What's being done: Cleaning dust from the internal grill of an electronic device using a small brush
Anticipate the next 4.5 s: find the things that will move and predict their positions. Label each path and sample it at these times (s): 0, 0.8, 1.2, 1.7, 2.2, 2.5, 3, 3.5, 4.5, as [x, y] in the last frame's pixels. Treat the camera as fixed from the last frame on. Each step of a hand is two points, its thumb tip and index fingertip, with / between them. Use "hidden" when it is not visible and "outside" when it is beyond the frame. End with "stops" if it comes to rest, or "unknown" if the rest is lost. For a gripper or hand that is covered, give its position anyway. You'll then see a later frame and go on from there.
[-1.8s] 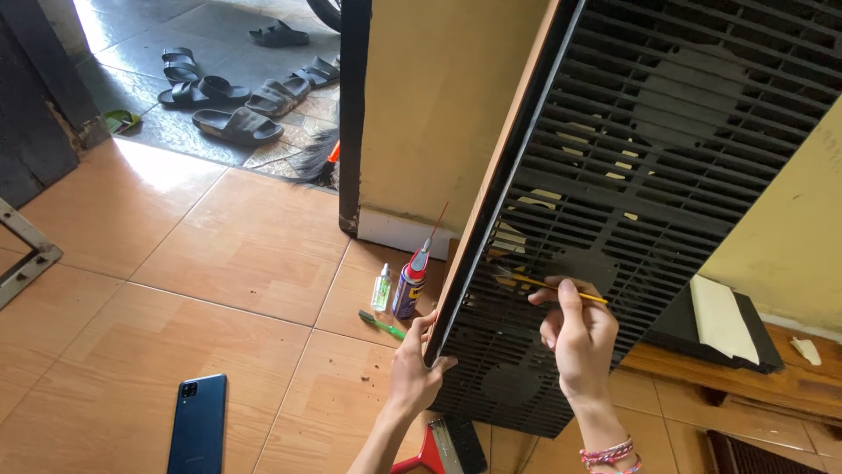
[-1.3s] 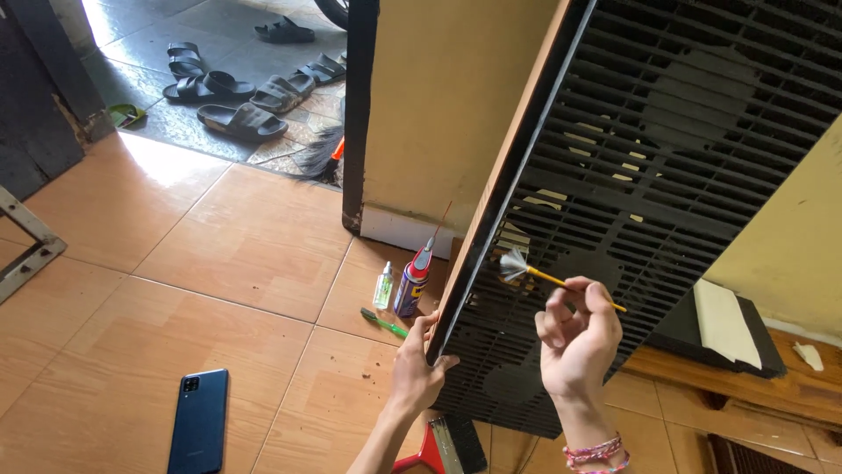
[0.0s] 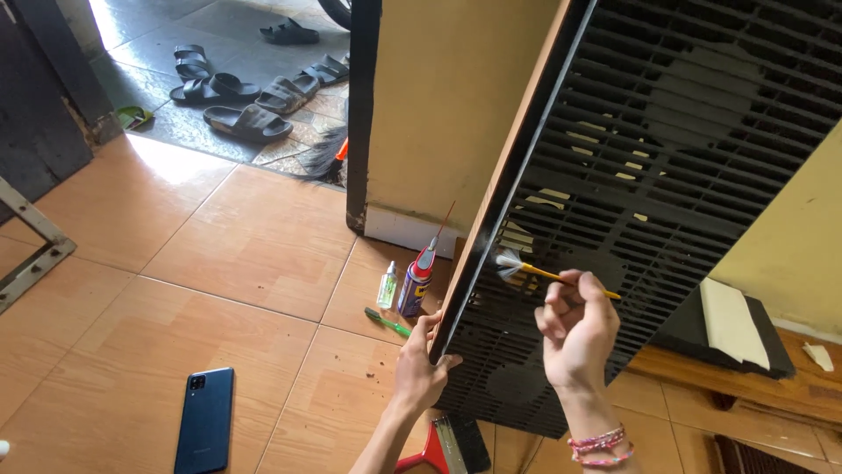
small yellow brush with white bristles: [555, 276] [555, 269] [547, 264] [570, 265] [550, 259] [575, 252] [586, 260] [536, 238] [568, 242]
right hand: [585, 276]/[560, 281] [571, 267]/[551, 273] [557, 262]/[542, 269] [597, 263]/[572, 270] [556, 256]/[535, 261] [604, 260]/[589, 263] [601, 260]/[577, 266] [538, 234]/[517, 240] [578, 242]/[552, 264]

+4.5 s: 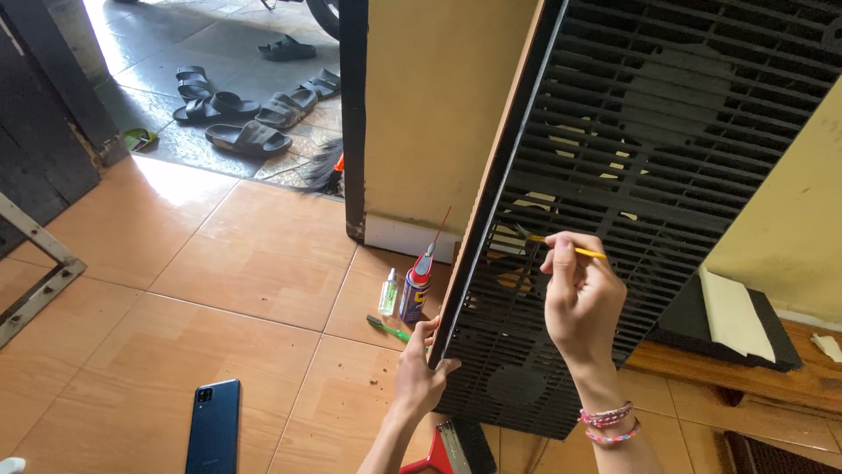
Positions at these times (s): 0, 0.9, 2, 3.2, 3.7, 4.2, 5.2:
small yellow brush with white bristles: [555, 244] [562, 250] [589, 243] [586, 237] [595, 226] [563, 222] [617, 300]
right hand: [564, 244]/[541, 265] [568, 252]/[548, 257] [596, 243]/[572, 246] [589, 240]/[570, 239] [615, 221]/[589, 223] [567, 218]/[554, 221] [629, 312]/[600, 290]

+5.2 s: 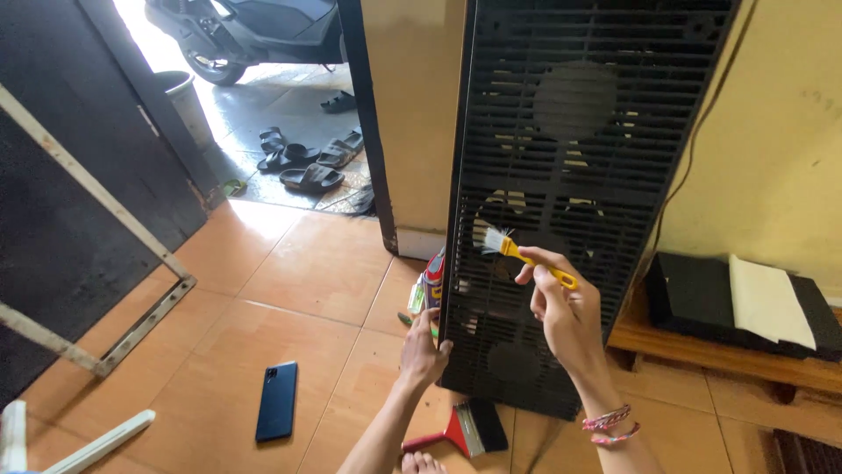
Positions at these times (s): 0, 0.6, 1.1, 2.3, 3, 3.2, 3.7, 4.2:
small yellow brush with white bristles: [529, 259] [510, 368] [525, 367] outside outside stops
left hand: [450, 344]/[439, 311] [497, 326]/[492, 334] [524, 321]/[521, 340] [376, 469]/[378, 458] outside outside outside outside/[352, 471]
right hand: [542, 269]/[519, 253] [518, 399]/[496, 382] [546, 397]/[528, 364] outside outside outside outside outside

